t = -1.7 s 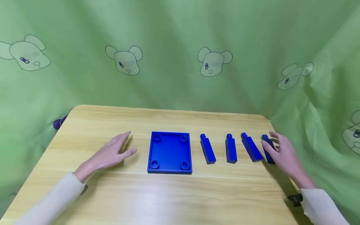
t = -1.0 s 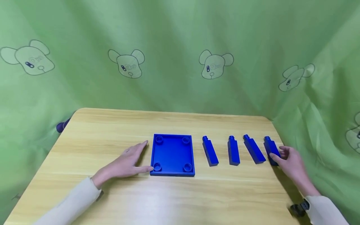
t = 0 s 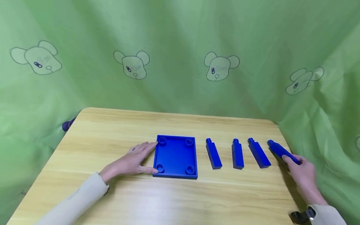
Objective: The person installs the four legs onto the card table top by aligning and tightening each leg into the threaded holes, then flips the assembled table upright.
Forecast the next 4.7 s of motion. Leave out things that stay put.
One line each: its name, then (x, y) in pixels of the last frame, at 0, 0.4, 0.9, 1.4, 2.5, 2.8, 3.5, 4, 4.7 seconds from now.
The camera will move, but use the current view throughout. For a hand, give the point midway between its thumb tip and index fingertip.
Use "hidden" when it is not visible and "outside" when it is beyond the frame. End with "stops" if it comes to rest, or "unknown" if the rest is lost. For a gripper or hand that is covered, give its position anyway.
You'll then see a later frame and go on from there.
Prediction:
blue table leg: (283, 153) (286, 147) (277, 142) (255, 136) (212, 125) (204, 126) (180, 126) (170, 129) (166, 131)
right hand: (293, 155) (295, 151) (286, 143) (266, 135) (225, 123) (215, 121) (191, 121) (180, 125) (176, 129)

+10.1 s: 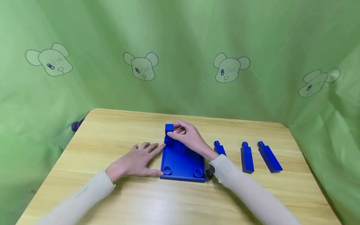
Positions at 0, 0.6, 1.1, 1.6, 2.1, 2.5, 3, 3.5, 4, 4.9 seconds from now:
right hand: (179, 130) (179, 131) (178, 132) (179, 132) (178, 132) (177, 131) (179, 132) (186, 132) (207, 128) (248, 137)

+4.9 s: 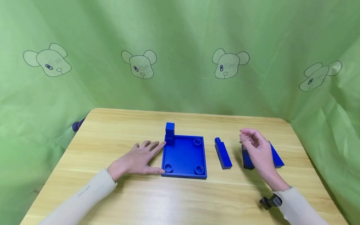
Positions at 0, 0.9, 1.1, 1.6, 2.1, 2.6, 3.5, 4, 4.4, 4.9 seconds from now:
blue table leg: (276, 157) (276, 157) (271, 153) (272, 153) (274, 151) (281, 148) (270, 136) (252, 131) (237, 128) (221, 129)
right hand: (248, 133) (280, 147) (281, 151) (283, 158) (286, 156) (293, 150) (280, 134) (264, 127) (248, 123) (233, 123)

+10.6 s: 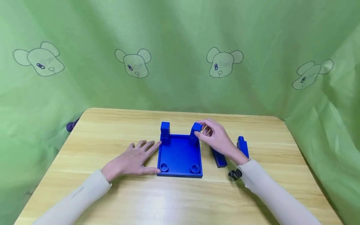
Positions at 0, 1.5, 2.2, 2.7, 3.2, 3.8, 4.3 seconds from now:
right hand: (204, 128) (205, 129) (203, 128) (203, 128) (203, 128) (216, 128) (234, 135)

